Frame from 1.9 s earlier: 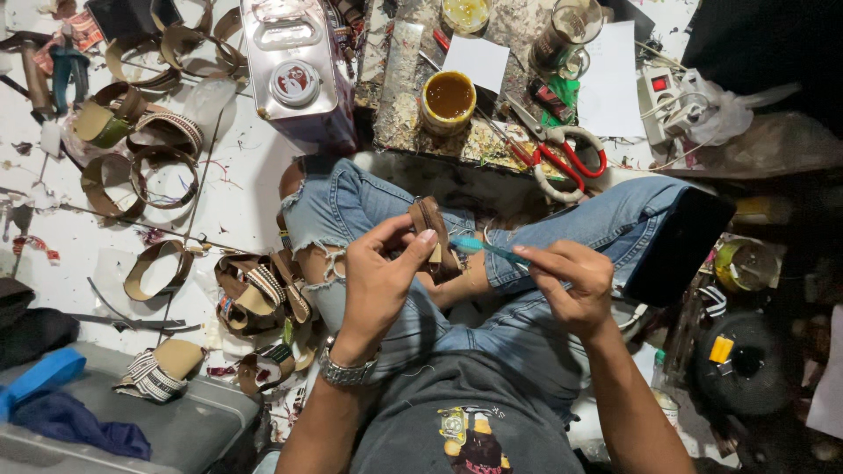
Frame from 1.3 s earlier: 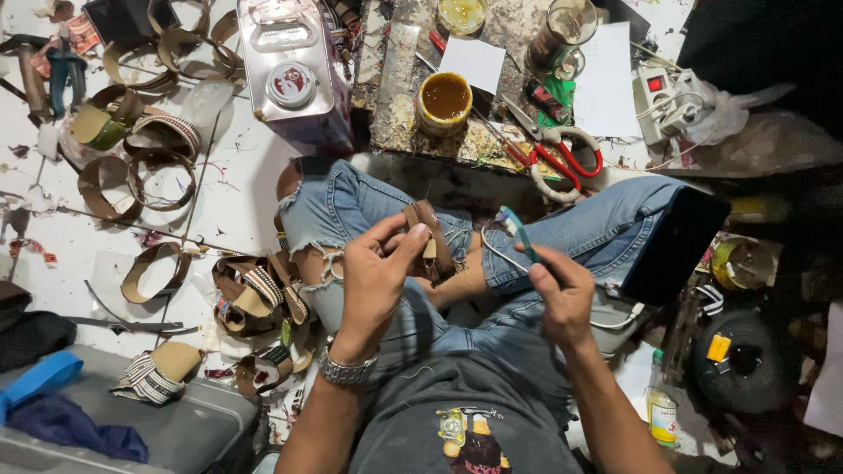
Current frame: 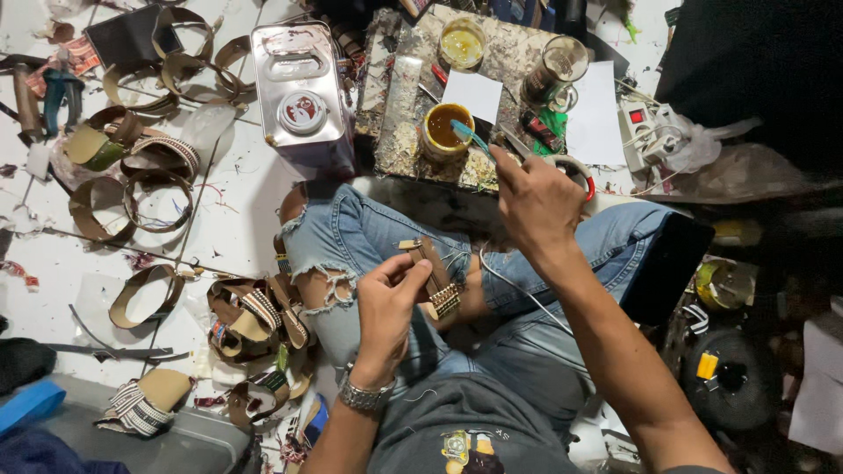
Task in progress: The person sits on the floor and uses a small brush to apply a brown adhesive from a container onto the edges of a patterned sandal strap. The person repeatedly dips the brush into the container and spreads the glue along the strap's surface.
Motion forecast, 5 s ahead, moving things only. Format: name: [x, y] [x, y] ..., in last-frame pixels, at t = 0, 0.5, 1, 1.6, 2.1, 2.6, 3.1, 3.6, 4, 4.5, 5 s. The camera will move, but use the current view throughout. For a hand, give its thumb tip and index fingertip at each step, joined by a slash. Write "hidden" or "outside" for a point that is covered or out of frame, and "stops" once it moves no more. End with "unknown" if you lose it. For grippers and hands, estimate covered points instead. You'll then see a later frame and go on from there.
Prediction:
teal toothbrush: [491, 153] [498, 153] [494, 258] [503, 272] [507, 278] [502, 261] [504, 278] [504, 274] [516, 279] [508, 269] [514, 281]
right hand: [501, 169]/[491, 155] [514, 176]/[503, 158] [502, 276]/[499, 254] [507, 285]/[504, 264] [515, 286]/[510, 272] [516, 272]/[506, 259] [519, 286]/[510, 277] [521, 280]/[512, 271] [530, 286]/[520, 271] [526, 279]/[517, 265] [530, 286]/[519, 275]

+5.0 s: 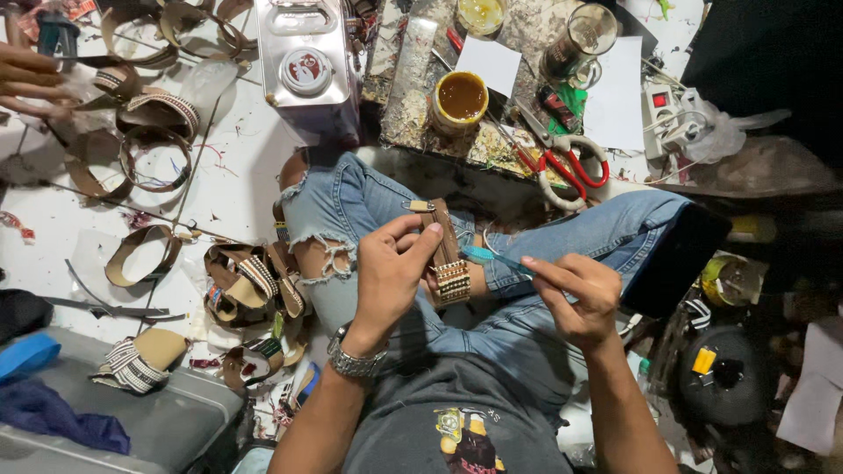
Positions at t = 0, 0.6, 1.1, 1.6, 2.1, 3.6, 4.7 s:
teal toothbrush: [518, 266] [517, 259] [513, 257] [512, 267] [522, 271] [580, 228] [511, 125]
brown patterned sandal strap with buckle: [447, 250] [446, 250] [446, 251] [444, 247] [443, 245] [509, 252] [449, 133]
left hand: [436, 227]/[438, 220] [440, 229]/[436, 221] [442, 231]/[440, 223] [440, 230]/[442, 224] [441, 233]/[437, 229] [482, 303]/[495, 292] [431, 129]/[435, 113]
right hand: [533, 273]/[523, 260] [534, 268]/[527, 254] [533, 267]/[524, 253] [536, 276]/[524, 266] [544, 279]/[531, 267] [587, 235]/[564, 258] [520, 139]/[502, 168]

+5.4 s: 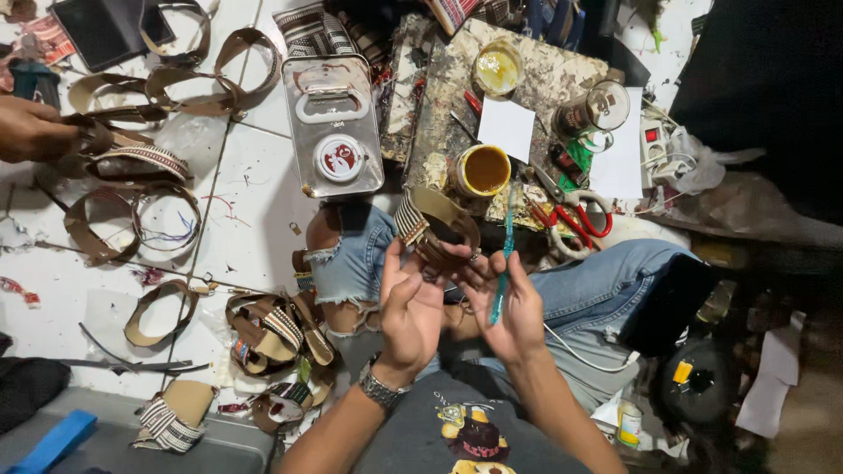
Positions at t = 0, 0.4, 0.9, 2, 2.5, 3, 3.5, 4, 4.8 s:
teal toothbrush: [507, 250] [529, 246] [571, 267] [556, 221] [536, 216] [542, 214] [543, 217] [537, 205] [535, 204]
brown patterned sandal strap with buckle: [436, 226] [447, 234] [515, 268] [453, 249] [455, 261] [473, 274] [462, 269] [479, 258] [438, 258]
left hand: [420, 276]/[410, 229] [396, 289]/[412, 261] [429, 303]/[443, 285] [464, 274]/[462, 273] [474, 285]/[462, 278] [502, 295]/[482, 272] [485, 292]/[468, 271] [498, 290]/[487, 280] [453, 284]/[447, 272]
right hand: [516, 256]/[499, 271] [540, 250]/[525, 268] [581, 267]/[564, 294] [568, 236]/[562, 219] [549, 239]/[541, 219] [558, 241]/[551, 218] [556, 234]/[553, 218] [550, 220]/[549, 208] [552, 220]/[550, 214]

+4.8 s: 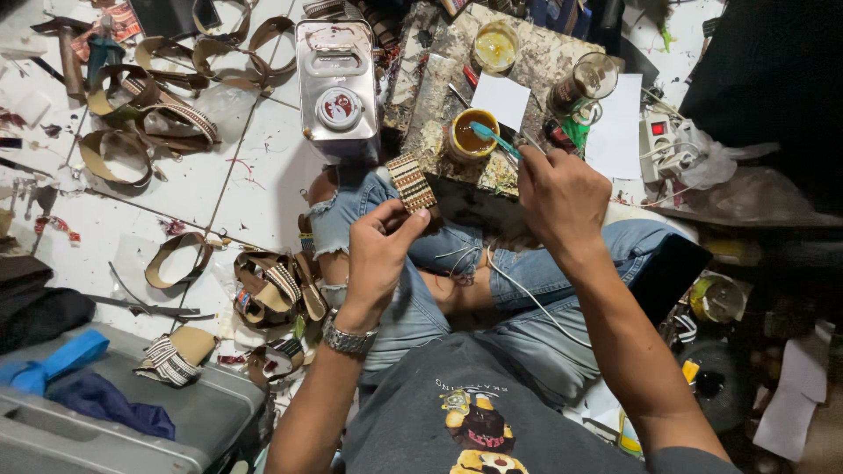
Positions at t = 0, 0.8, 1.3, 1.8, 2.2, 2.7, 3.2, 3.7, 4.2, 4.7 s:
teal toothbrush: [510, 149] [511, 150] [517, 153] [518, 158] [515, 151] [518, 149] [518, 148] [520, 184] [573, 221] [523, 239]
brown patterned sandal strap with buckle: [412, 188] [508, 283] [514, 291] [514, 308] [484, 240] [422, 217] [415, 213] [418, 212] [433, 209] [447, 225]
left hand: [425, 213]/[421, 205] [478, 283]/[478, 283] [497, 303]/[487, 300] [499, 308]/[488, 305] [479, 268]/[478, 255] [431, 237]/[429, 226] [425, 228]/[423, 222] [423, 215]/[423, 214] [437, 209]/[437, 218] [449, 224]/[443, 234]
right hand: [526, 165]/[524, 158] [520, 163]/[521, 151] [526, 163]/[525, 153] [530, 169]/[528, 159] [524, 164]/[523, 151] [533, 165]/[531, 162] [534, 164]/[531, 158] [529, 197]/[526, 186] [582, 244]/[576, 229] [527, 244]/[519, 230]

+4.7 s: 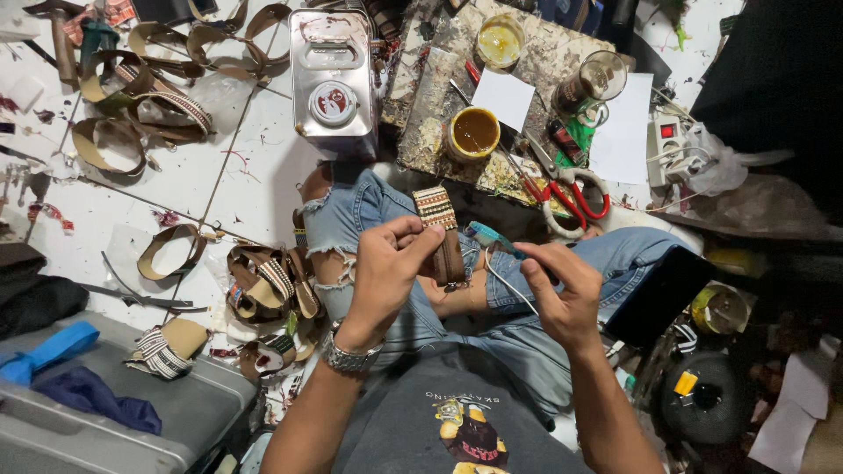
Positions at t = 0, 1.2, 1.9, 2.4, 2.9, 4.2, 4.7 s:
left hand: [442, 233]/[436, 243] [440, 226]/[442, 227] [440, 224]/[442, 225] [447, 225]/[448, 223] [438, 223]/[441, 221] [442, 223]/[442, 218] [437, 220]/[431, 216]

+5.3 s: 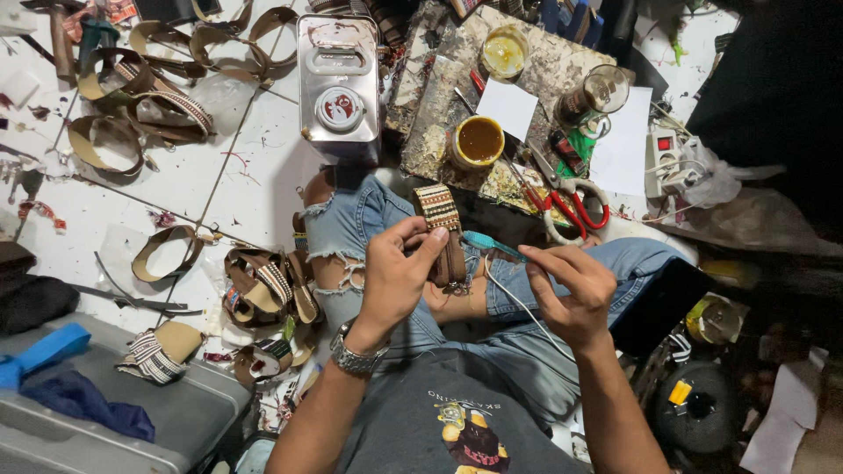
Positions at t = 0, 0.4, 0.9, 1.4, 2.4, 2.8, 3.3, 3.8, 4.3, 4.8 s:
teal toothbrush: [515, 254] [519, 254] [517, 257] [522, 259] [517, 168] [512, 161] [524, 195] [503, 244] [506, 245] [511, 252]
brown patterned sandal strap with buckle: [443, 233] [441, 233] [443, 232] [438, 226] [434, 231] [426, 229] [423, 227] [445, 242] stops
left hand: [446, 232]/[442, 232] [444, 232]/[438, 231] [444, 230]/[442, 228] [442, 224]/[444, 224] [451, 230]/[433, 217] [438, 230]/[424, 214] [426, 222]/[416, 209] [453, 239]/[444, 219] [455, 241]/[447, 217] [452, 237]/[438, 216]
right hand: [528, 257]/[522, 248] [531, 259]/[525, 249] [529, 259]/[521, 251] [505, 272]/[494, 250] [526, 188]/[520, 172] [522, 176]/[515, 162] [536, 213]/[530, 195] [504, 251]/[498, 233] [509, 249]/[502, 234] [517, 256]/[510, 242]

